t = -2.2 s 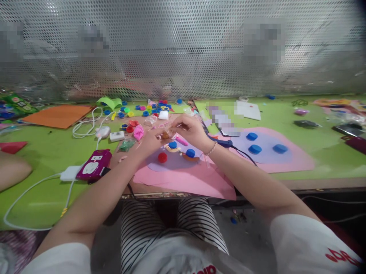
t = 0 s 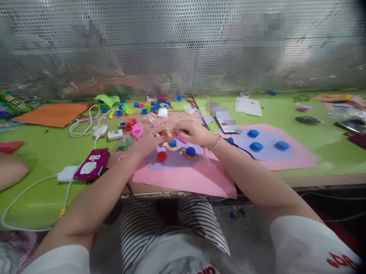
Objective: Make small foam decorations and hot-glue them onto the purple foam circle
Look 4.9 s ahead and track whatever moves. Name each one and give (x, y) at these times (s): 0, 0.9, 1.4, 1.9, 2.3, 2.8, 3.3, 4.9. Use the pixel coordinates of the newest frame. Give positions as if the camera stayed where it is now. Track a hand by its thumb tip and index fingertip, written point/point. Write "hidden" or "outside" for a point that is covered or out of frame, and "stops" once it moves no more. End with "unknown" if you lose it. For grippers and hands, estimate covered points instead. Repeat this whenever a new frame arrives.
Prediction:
brown clay in clear plastic wrapper: (165, 133) (169, 131) (165, 131) (176, 130) (170, 134) (170, 135) (190, 123) (199, 120)
pale pink foam clay lump: hidden hidden hidden hidden hidden hidden (161, 143) (166, 133)
right hand: (179, 132)/(183, 136) (192, 112)/(196, 117) (172, 129)/(168, 120) (180, 116)/(175, 125) (171, 128)/(167, 130) (170, 129)/(167, 133) (187, 113)/(186, 117) (169, 130)/(163, 124)

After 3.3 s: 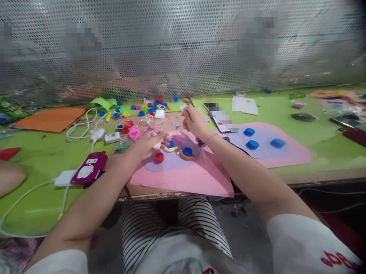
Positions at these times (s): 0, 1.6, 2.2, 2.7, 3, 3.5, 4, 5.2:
brown clay in clear plastic wrapper: (185, 124) (194, 120) stops
pale pink foam clay lump: (158, 145) (162, 135) (163, 130) (162, 132) (165, 130) (165, 130) (167, 139) (167, 139)
left hand: (167, 132)/(168, 136) (163, 130)/(163, 128) (165, 132)/(166, 122) (166, 133)/(166, 126) (165, 128)/(165, 127) (161, 126)/(165, 124) (167, 134)/(169, 133) (174, 145)/(172, 140)
right hand: (183, 114)/(182, 117) (165, 131)/(159, 126) (162, 133)/(166, 133) (165, 131)/(165, 132) (167, 123)/(172, 128) (165, 131)/(162, 121) (163, 143)/(157, 132) (166, 139)/(159, 133)

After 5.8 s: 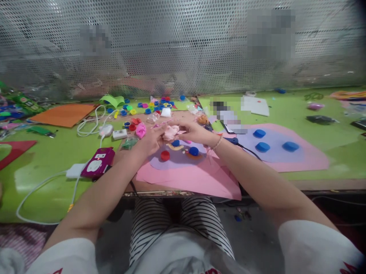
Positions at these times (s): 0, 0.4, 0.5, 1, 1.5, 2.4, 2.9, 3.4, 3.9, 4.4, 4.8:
pale pink foam clay lump: (171, 132) (172, 133) (173, 130) (175, 135) (176, 130) (175, 134) (179, 129) (174, 135) (171, 130) (171, 127) (176, 132)
left hand: (171, 127)/(175, 130) (172, 129)/(174, 131) (170, 128)/(172, 129) (177, 137)/(177, 134) (175, 132)/(175, 134) (179, 142)/(180, 139) (178, 139)/(179, 136) (181, 140)/(177, 139) (173, 130)/(175, 130) (165, 130)/(171, 123) (176, 132)/(178, 131)
right hand: (175, 139)/(166, 127) (176, 127)/(177, 128) (182, 118)/(183, 121) (171, 141)/(164, 130) (176, 124)/(179, 126) (171, 135)/(172, 135) (186, 111)/(186, 120) (173, 143)/(171, 134) (172, 135)/(166, 124) (179, 124)/(178, 111) (172, 136)/(168, 128)

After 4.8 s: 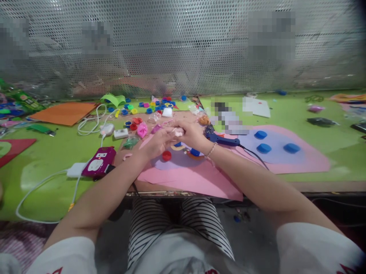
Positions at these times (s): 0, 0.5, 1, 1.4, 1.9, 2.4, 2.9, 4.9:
pale pink foam clay lump: (178, 132) (177, 128) (174, 134) (174, 130) (173, 125) (172, 136) (174, 133) (174, 140)
right hand: (174, 136)/(169, 127) (177, 119)/(180, 125) (174, 140)/(170, 130) (171, 139)/(170, 130) (188, 115)/(185, 111) (169, 139)/(166, 132) (175, 129)/(173, 129) unknown

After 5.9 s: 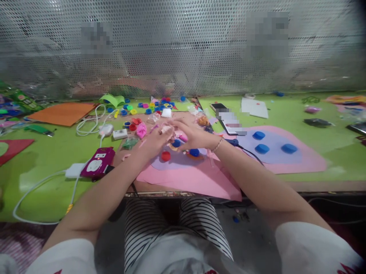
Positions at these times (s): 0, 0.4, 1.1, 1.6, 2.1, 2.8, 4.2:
brown clay in clear plastic wrapper: (202, 120) (201, 120) (197, 116) (178, 126) (177, 129) (175, 129) (181, 125)
pale pink foam clay lump: (166, 130) (159, 134) (155, 136) hidden hidden hidden hidden
left hand: (174, 129)/(174, 131) (163, 118)/(164, 128) (158, 114)/(153, 133) (172, 131)/(173, 129) (172, 133)/(174, 133) (171, 132)/(172, 132) unknown
right hand: (176, 146)/(168, 121) (200, 123)/(205, 118) (196, 120)/(197, 112) (181, 131)/(173, 124) (179, 133)/(169, 126) (178, 135)/(167, 127) (182, 127)/(178, 120)

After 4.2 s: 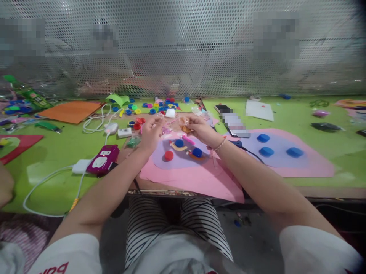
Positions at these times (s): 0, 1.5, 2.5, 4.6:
brown clay in clear plastic wrapper: (185, 126) (207, 123) stops
right hand: (186, 127)/(182, 121) (175, 133)/(174, 121) (177, 126)/(181, 134) (176, 140)/(170, 130)

